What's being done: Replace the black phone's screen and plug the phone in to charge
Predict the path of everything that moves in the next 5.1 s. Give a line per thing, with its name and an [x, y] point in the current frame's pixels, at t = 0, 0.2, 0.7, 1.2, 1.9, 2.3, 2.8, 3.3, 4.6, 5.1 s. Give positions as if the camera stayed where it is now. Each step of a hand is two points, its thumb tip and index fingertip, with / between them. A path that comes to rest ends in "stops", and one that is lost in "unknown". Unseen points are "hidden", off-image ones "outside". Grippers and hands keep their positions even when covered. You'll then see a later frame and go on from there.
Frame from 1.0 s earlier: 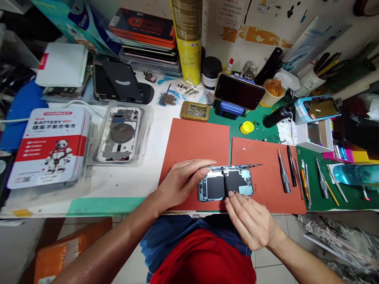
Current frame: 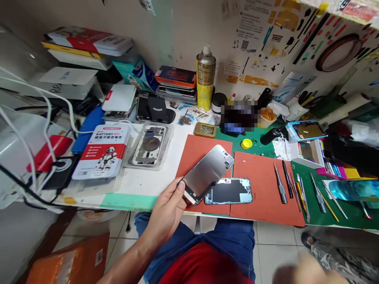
phone screen with silver backplate: [207, 174] [197, 182] [178, 197] [166, 213] [197, 212] [237, 203] [246, 195] [244, 193] hidden hidden
opened black phone body: [229, 192] [229, 192] [223, 192] [212, 163] [196, 148] stops
black pry stick: [242, 197] [245, 199] [222, 188] [213, 161] [239, 175] [267, 202] [269, 193] [311, 186] [307, 184] [307, 184]
silver screwdriver with red cap: [365, 211] [365, 211] [365, 211] [365, 211] [365, 211] [365, 211] [365, 211] [365, 211] hidden [363, 201]
left hand: [186, 180]/[192, 180] [180, 197]/[182, 190] [165, 216]/[166, 204] [153, 235]/[153, 222] [186, 241]/[186, 226] [231, 229]/[228, 219] [241, 229]/[248, 209] [234, 215]/[251, 211] unknown
right hand: [239, 274]/[234, 268] [245, 208]/[242, 194] [232, 199]/[223, 181] [218, 173]/[217, 160] [225, 171]/[221, 183] [251, 198]/[247, 205] [258, 192]/[259, 201] [313, 188]/[304, 185] [332, 201]/[325, 200] [359, 195]/[367, 198]

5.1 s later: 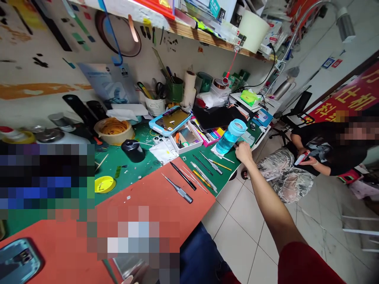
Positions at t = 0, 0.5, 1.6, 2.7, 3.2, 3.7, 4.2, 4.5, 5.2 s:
phone screen with silver backplate: hidden hidden [160, 246] [161, 245] [160, 245] [162, 244] [161, 243] [162, 244] [147, 265]
silver screwdriver with red cap: [238, 144] [249, 170] [113, 244] [107, 252] [102, 252] [102, 251] [105, 247] [106, 248] [154, 215]
right hand: [234, 143]/[238, 141] [255, 165]/[257, 169] [128, 232]/[113, 225] [120, 242]/[116, 249] [113, 248]/[108, 246] [115, 247]/[104, 245] [117, 246]/[101, 241] [116, 246]/[97, 240] [149, 212]/[159, 197]

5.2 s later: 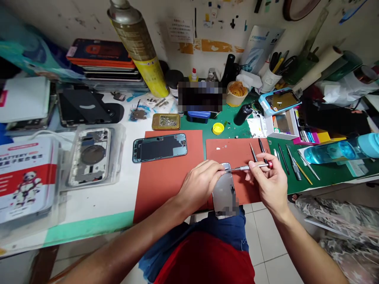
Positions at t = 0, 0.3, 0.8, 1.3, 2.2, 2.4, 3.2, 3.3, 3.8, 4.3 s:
phone screen with silver backplate: [224, 192] [224, 188] [224, 187] [222, 187] [218, 188] [218, 188] [223, 188] [224, 189] [216, 197] [216, 198]
silver screwdriver with red cap: [253, 166] [271, 173] [287, 187] [304, 172] [307, 165] stops
metal tweezers: [264, 150] [264, 150] [264, 150] [264, 150] [264, 150] [277, 161] [275, 173] [266, 168] [238, 158] [230, 155]
left hand: [223, 171]/[225, 171] [232, 156]/[232, 161] [235, 147]/[232, 153] [213, 199]/[218, 186] [207, 211]/[219, 197] [209, 213]/[219, 198] [217, 212]/[225, 196] [216, 213]/[224, 198] [204, 222]/[211, 208] [207, 225]/[210, 208]
right hand: [251, 162]/[257, 157] [270, 170]/[277, 166] [286, 185]/[294, 184] [310, 184]/[310, 183] [295, 168]/[290, 170] [284, 169]/[279, 171] [275, 170]/[274, 170] [266, 169]/[266, 169] [233, 159]/[235, 158] [225, 158]/[228, 160]

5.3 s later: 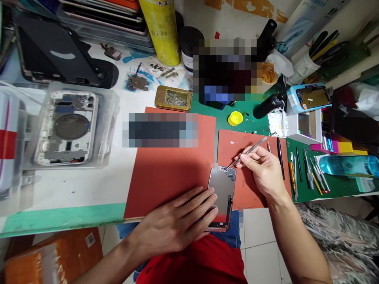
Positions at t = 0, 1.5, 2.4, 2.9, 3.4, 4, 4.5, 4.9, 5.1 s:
metal tweezers: [247, 153] [272, 129] [290, 160] [284, 155] stops
small black dropper bottle: [268, 106] [268, 106] [268, 106] [268, 106] [268, 106] [291, 143] [257, 184] stops
left hand: [209, 228]/[216, 211] [208, 226]/[218, 210] [204, 222]/[218, 210] unknown
right hand: [240, 155]/[244, 160] [268, 127]/[270, 132] [296, 185]/[296, 172] [297, 174]/[288, 163] [297, 157]/[292, 155] [275, 151]/[286, 129] [260, 191]/[258, 176] [263, 189]/[253, 174] [267, 189]/[254, 173]

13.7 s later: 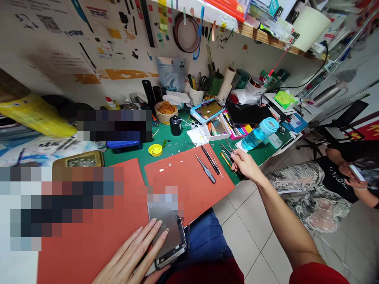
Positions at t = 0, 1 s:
yellow-handled craft knife: [227, 160] [242, 149]
right hand: [232, 154]/[232, 160] [237, 150]/[238, 148]

